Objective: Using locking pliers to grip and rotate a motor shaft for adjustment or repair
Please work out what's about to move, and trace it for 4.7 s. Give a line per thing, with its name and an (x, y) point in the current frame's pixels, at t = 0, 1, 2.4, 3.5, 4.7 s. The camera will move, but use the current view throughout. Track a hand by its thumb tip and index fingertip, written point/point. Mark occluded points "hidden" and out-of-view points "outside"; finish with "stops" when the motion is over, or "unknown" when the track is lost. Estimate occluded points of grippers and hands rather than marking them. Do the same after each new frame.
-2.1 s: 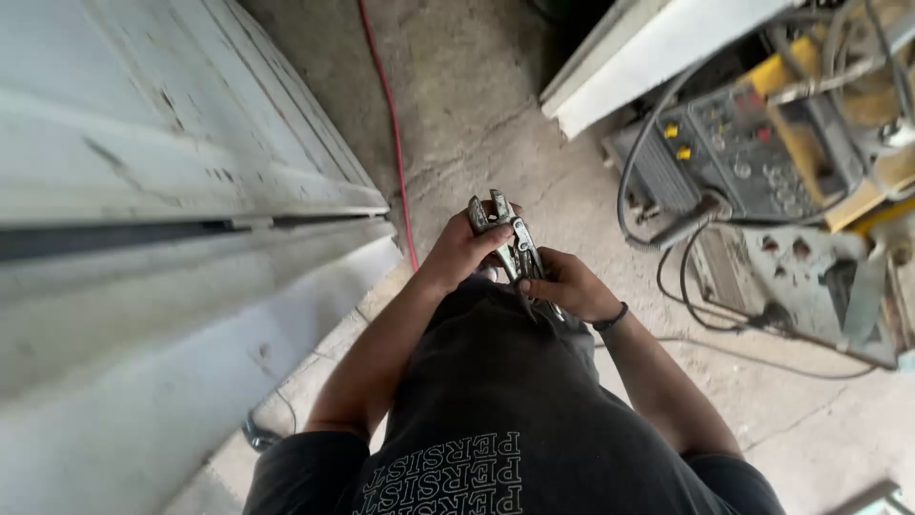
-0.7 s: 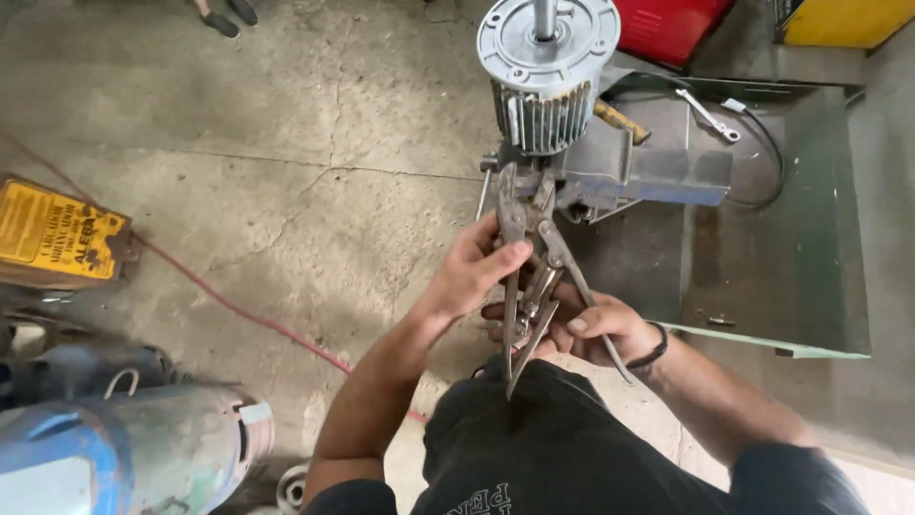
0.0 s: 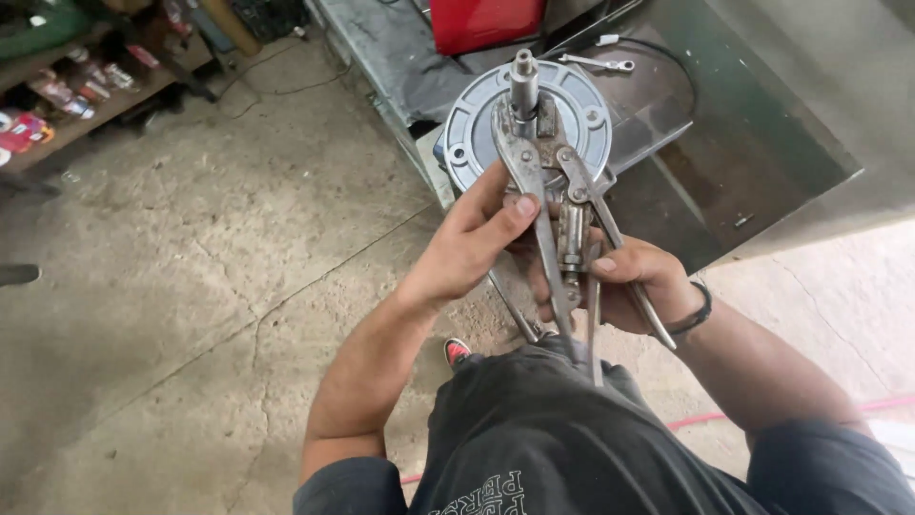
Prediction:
metal locking pliers: (569, 222) (573, 200) (574, 214) (575, 210) (618, 199)
left hand: (536, 200)/(559, 176) (541, 185)/(553, 167) (540, 191)/(548, 163) (574, 184)/(607, 171) (564, 213)/(591, 180)
right hand: (598, 268)/(530, 236) (557, 236)/(576, 266) (588, 261)/(564, 258) (601, 218)/(568, 209) (648, 318)/(700, 260)

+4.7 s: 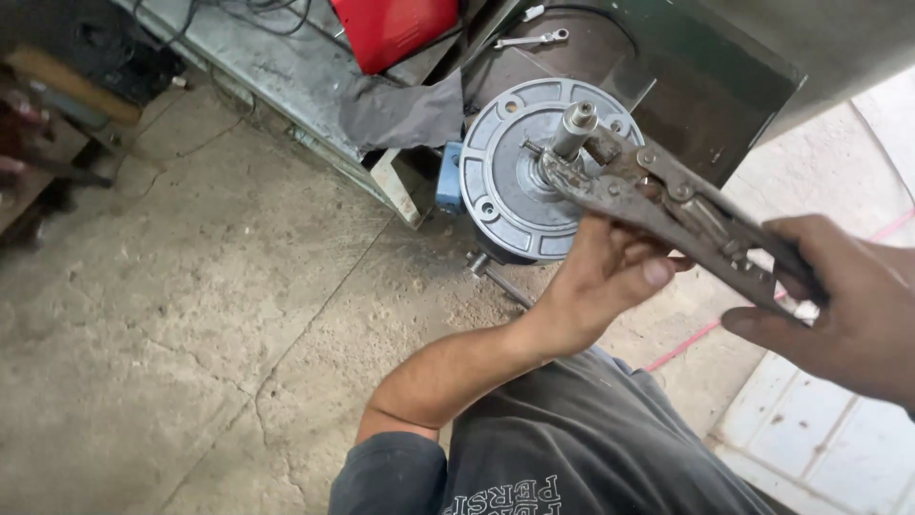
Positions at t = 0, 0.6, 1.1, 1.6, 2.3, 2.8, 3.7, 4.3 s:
metal locking pliers: (679, 217) (646, 220) (658, 228) (641, 277) (664, 301) (662, 301) (622, 253) (618, 250)
left hand: (667, 270)/(663, 215) (631, 230)/(620, 194) (657, 259)/(648, 223) (632, 305)/(636, 266) (667, 301)/(646, 319) (659, 299)/(654, 317) (585, 219)/(608, 235) (583, 197)/(608, 204)
right hand: (733, 321)/(764, 247) (741, 238)/(713, 246) (722, 268)/(707, 204) (667, 316)/(664, 319) (663, 369)/(665, 358) (680, 356)/(664, 347) (695, 339)/(593, 338) (689, 345)/(575, 342)

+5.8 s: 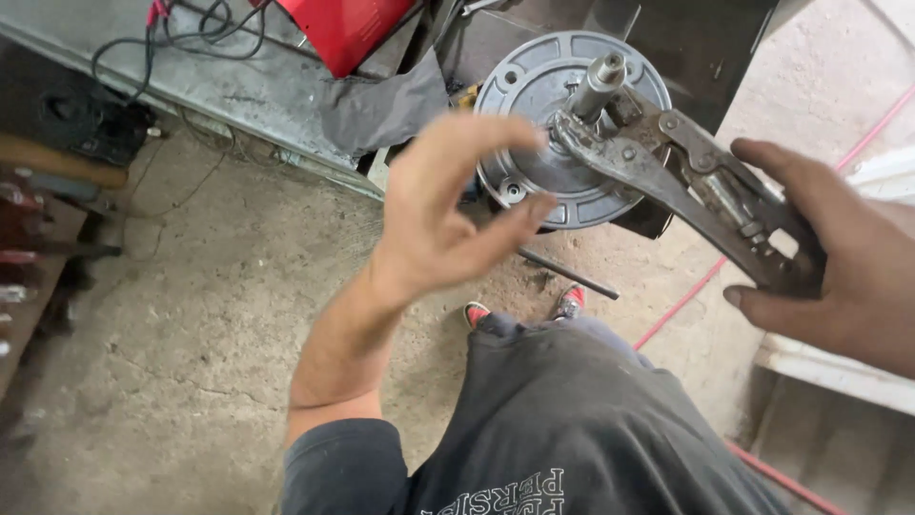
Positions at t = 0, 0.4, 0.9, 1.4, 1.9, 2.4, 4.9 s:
metal locking pliers: (693, 186) (680, 207) (729, 153) (766, 162) (763, 173) (748, 158) (711, 251)
electric motor with round flange and shaft: (572, 132) (560, 163) (569, 158) (546, 120) (553, 118) (551, 119) (570, 138)
left hand: (545, 194)/(538, 143) (688, 77)/(643, 113) (682, 36)/(634, 101) (631, 4)/(611, 91) (666, 14)/(614, 82) (675, 1)/(615, 81) (565, 188)/(707, 104)
right hand: (737, 297)/(746, 148) (689, 288)/(732, 173) (762, 216)/(779, 126) (798, 179)/(782, 115) (782, 200)/(819, 155) (775, 196)/(809, 165) (841, 437)/outside

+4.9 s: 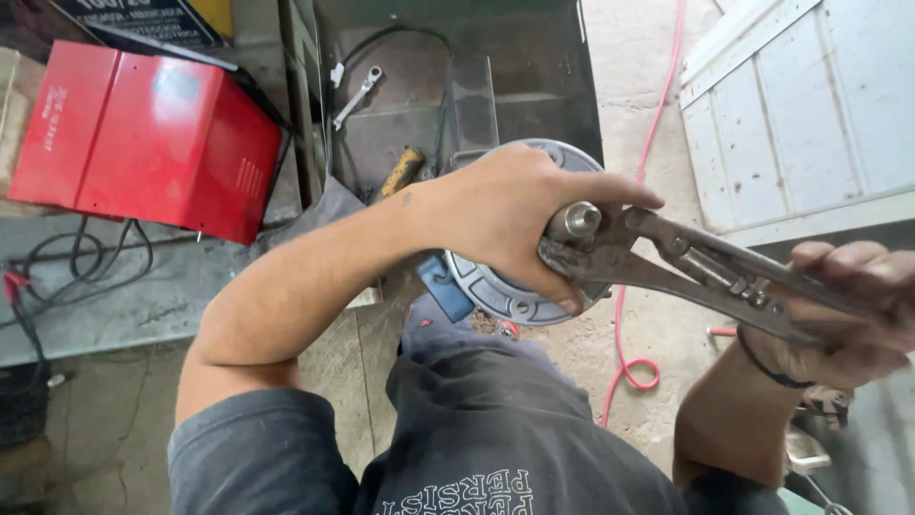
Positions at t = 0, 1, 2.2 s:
metal locking pliers: (693, 267) (695, 213) (659, 250)
left hand: (576, 313)/(654, 198) (636, 249)/(683, 200) (667, 239)/(697, 177)
right hand: (898, 384)/(905, 284) (753, 168)/(776, 162) (758, 294)/(754, 236)

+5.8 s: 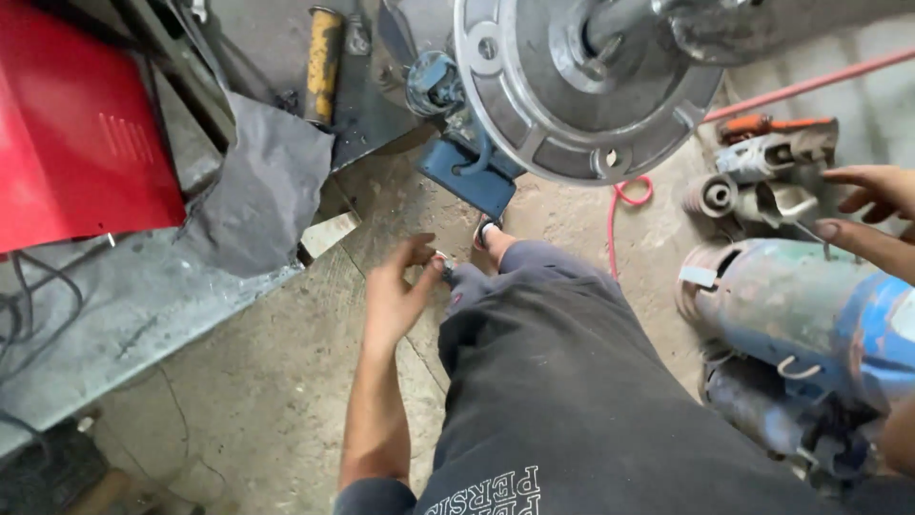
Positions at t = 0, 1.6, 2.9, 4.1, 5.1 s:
metal locking pliers: (801, 21) outside outside (702, 5) outside
electric motor with round flange and shaft: (579, 79) (579, 79) (553, 70) (536, 103) (529, 96)
left hand: (440, 265)/(435, 240) (653, 99)/outside (724, 89)/outside (697, 138)/outside (713, 78)/outside
right hand: (803, 242)/(810, 189) (858, 36)/outside outside outside outside

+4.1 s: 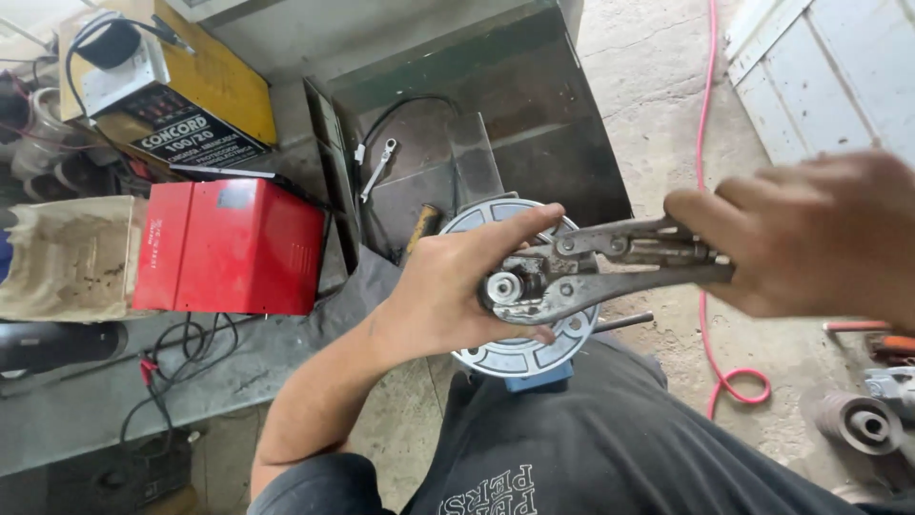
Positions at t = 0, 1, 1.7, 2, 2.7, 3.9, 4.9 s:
metal locking pliers: (622, 260) (558, 171) (561, 179) (641, 228) (661, 200) (643, 170) hidden
electric motor with round flange and shaft: (518, 293) (522, 284) (523, 289) (524, 282) (529, 281) (543, 294) (543, 294)
left hand: (554, 349)/(558, 211) (571, 316)/(573, 191) (561, 302)/(568, 191) (560, 324)/(585, 211) (576, 296)/(572, 194) (396, 302)/(393, 262) outside
right hand: (682, 250)/(685, 207) (584, 84)/(577, 68) (588, 104)/(608, 76) (685, 239)/(721, 177) (704, 215)/(698, 133) unknown

